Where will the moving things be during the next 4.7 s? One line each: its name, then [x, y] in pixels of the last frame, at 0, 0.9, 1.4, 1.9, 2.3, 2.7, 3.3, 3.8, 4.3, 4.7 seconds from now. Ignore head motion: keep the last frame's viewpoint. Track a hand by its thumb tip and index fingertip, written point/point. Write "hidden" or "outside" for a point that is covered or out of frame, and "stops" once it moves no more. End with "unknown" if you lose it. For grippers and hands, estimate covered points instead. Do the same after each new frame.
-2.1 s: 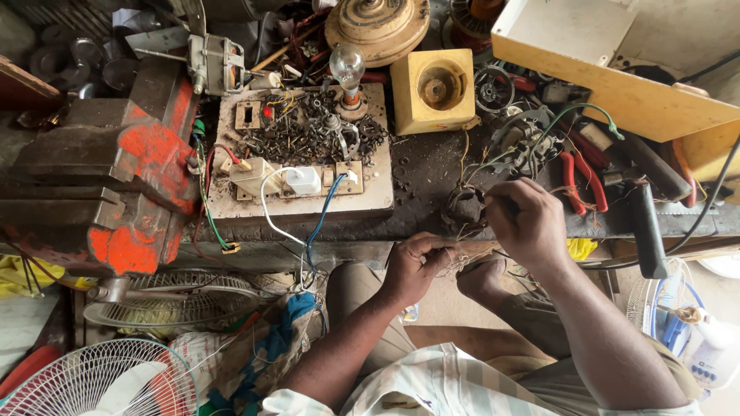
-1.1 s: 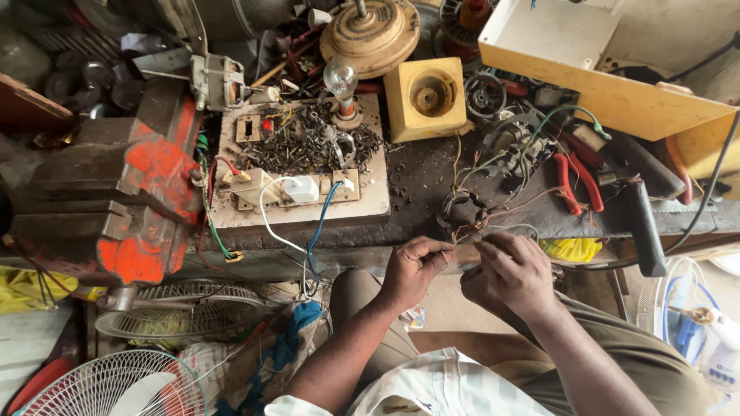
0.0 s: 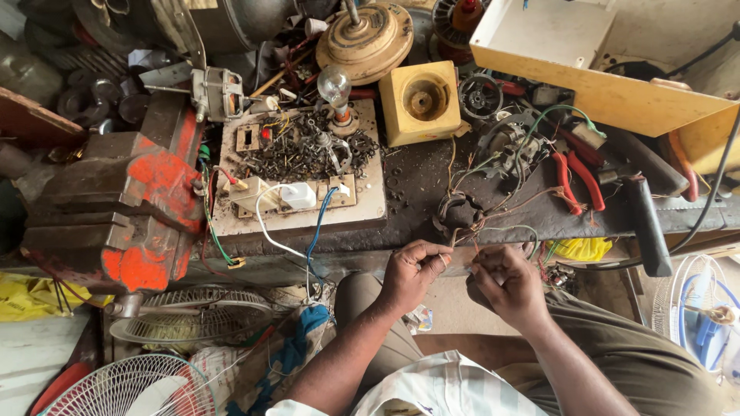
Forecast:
off-white binding string: [459, 243] [462, 240] [483, 246] [500, 271] [466, 250] [454, 241] [491, 260] [487, 291] [453, 238] [489, 264]
right hand: [476, 269]/[485, 263] [492, 254]/[492, 249] [516, 274]/[520, 267] [557, 328]/[559, 320] [521, 288]/[526, 278] [465, 248]/[471, 240] [526, 299]/[531, 296] [567, 353]/[580, 337] [467, 252]/[472, 249] [525, 314]/[530, 313]

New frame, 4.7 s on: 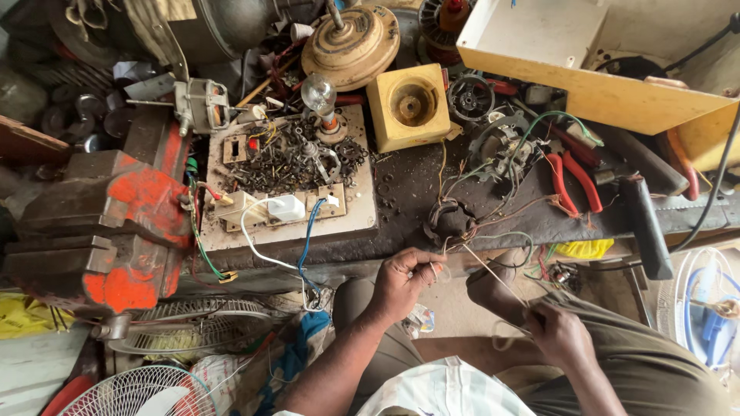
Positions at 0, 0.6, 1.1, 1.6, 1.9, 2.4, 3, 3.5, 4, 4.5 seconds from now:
off-white binding string: [487, 268] [447, 251] [480, 262] [463, 261] [445, 244] [451, 243] [484, 277] [449, 242] [492, 272] [453, 239]
right hand: [525, 317]/[530, 316] [462, 264]/[468, 254] [510, 306]/[514, 301] [484, 284]/[492, 273] [463, 258]/[467, 255] [464, 260]/[471, 251] [505, 326]/[501, 313] [460, 256]/[465, 249] [526, 320]/[532, 319] [468, 260]/[476, 249]

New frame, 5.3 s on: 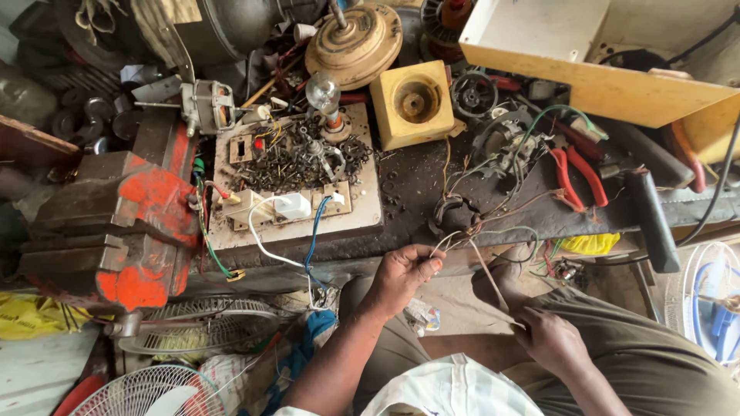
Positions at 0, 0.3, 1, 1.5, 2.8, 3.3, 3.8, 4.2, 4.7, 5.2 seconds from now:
off-white binding string: [484, 269] [454, 238] [466, 248] [451, 251] [469, 241] [472, 274] [471, 270] [470, 272] [458, 279] [466, 271]
left hand: [437, 264]/[442, 257] [437, 262]/[441, 254] [447, 262]/[446, 245] [454, 263]/[450, 242] [442, 258]/[450, 231] [441, 259]/[448, 231] [448, 248]/[436, 216] [452, 247]/[447, 218] [448, 248]/[444, 227] [459, 238]/[453, 217]
right hand: [513, 324]/[513, 312] [462, 279]/[464, 262] [469, 269]/[467, 260] [455, 241]/[450, 231] [469, 261]/[474, 258] [484, 326]/[488, 323] [487, 322]/[493, 317] [492, 329]/[498, 325] [474, 339]/[479, 336] [474, 324]/[481, 325]

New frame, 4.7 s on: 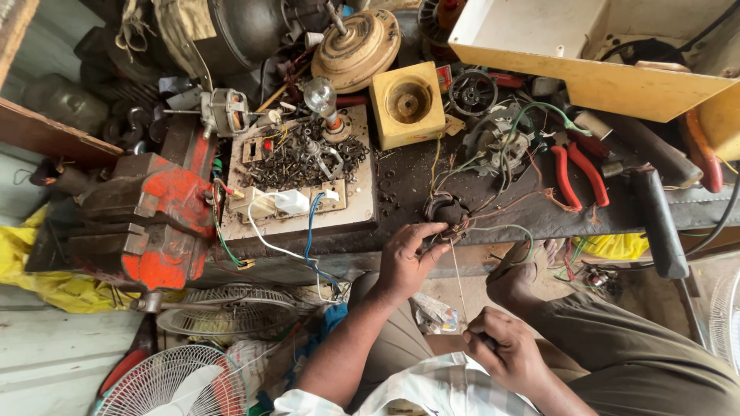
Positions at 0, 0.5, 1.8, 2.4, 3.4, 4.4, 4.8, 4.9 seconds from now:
off-white binding string: [458, 278] [466, 270] [464, 258] [466, 259] [463, 263] [467, 256] stops
left hand: [446, 247]/[441, 226] [458, 237]/[451, 216] [472, 313]/[483, 297] [482, 313]/[487, 305] [472, 306]/[470, 289] [474, 298]/[478, 289] stops
right hand: [471, 339]/[475, 336] [472, 324]/[479, 325] [527, 332]/[497, 300] [491, 332]/[486, 262] [521, 302]/[522, 293] [512, 261]/[511, 258] [483, 191]/[483, 185] [481, 193]/[480, 186]

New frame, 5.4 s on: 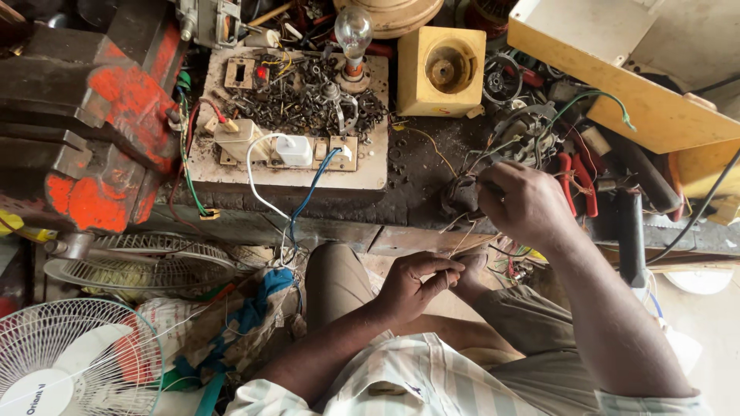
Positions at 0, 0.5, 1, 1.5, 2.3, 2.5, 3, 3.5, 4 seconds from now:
off-white binding string: [461, 240] [460, 240] [450, 237] [447, 234] [451, 233] [453, 227] [485, 248] [538, 296] [442, 231]
left hand: [454, 277]/[459, 268] [451, 269]/[457, 261] [445, 264]/[450, 257] [440, 264]/[446, 259] [437, 263]/[443, 257] [436, 264]/[442, 258] [427, 265]/[433, 261] [423, 271]/[428, 268] [428, 268]/[432, 264]
right hand: [485, 191]/[485, 181] [479, 258]/[485, 220] [492, 236]/[491, 219] [487, 238]/[480, 219] [501, 248]/[502, 244] [527, 238]/[525, 240] [535, 307]/[542, 292] [584, 345]/[598, 329] [458, 235]/[461, 224]

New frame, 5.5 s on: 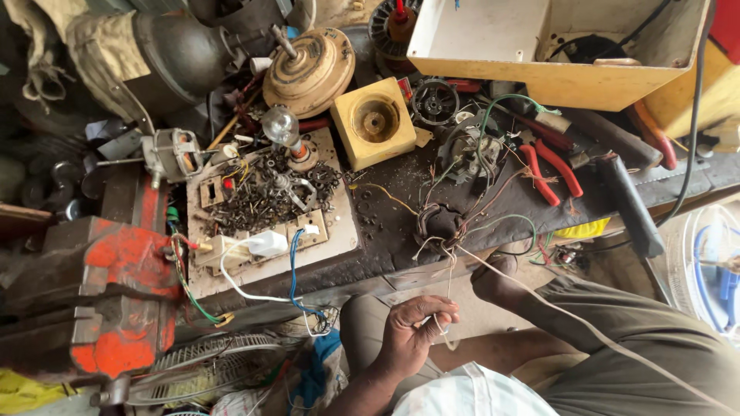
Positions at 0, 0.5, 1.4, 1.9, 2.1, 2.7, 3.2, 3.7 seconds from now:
off-white binding string: [555, 306] [445, 258] [557, 289] [559, 306] [480, 260] [539, 298] [539, 298] [560, 312]
left hand: [448, 318]/[453, 311] [439, 306]/[444, 299] [419, 300]/[429, 294] [420, 295]/[429, 291] [421, 290]/[427, 284] [432, 270]/[434, 251] [442, 256]/[439, 246] [437, 250]/[434, 243]
right hand: [670, 353]/[687, 327] [464, 266]/[467, 253] [633, 339]/[636, 302] [612, 333]/[619, 301] [491, 300]/[490, 272] [439, 306]/[429, 292] [431, 307]/[422, 295] [460, 282]/[461, 262]

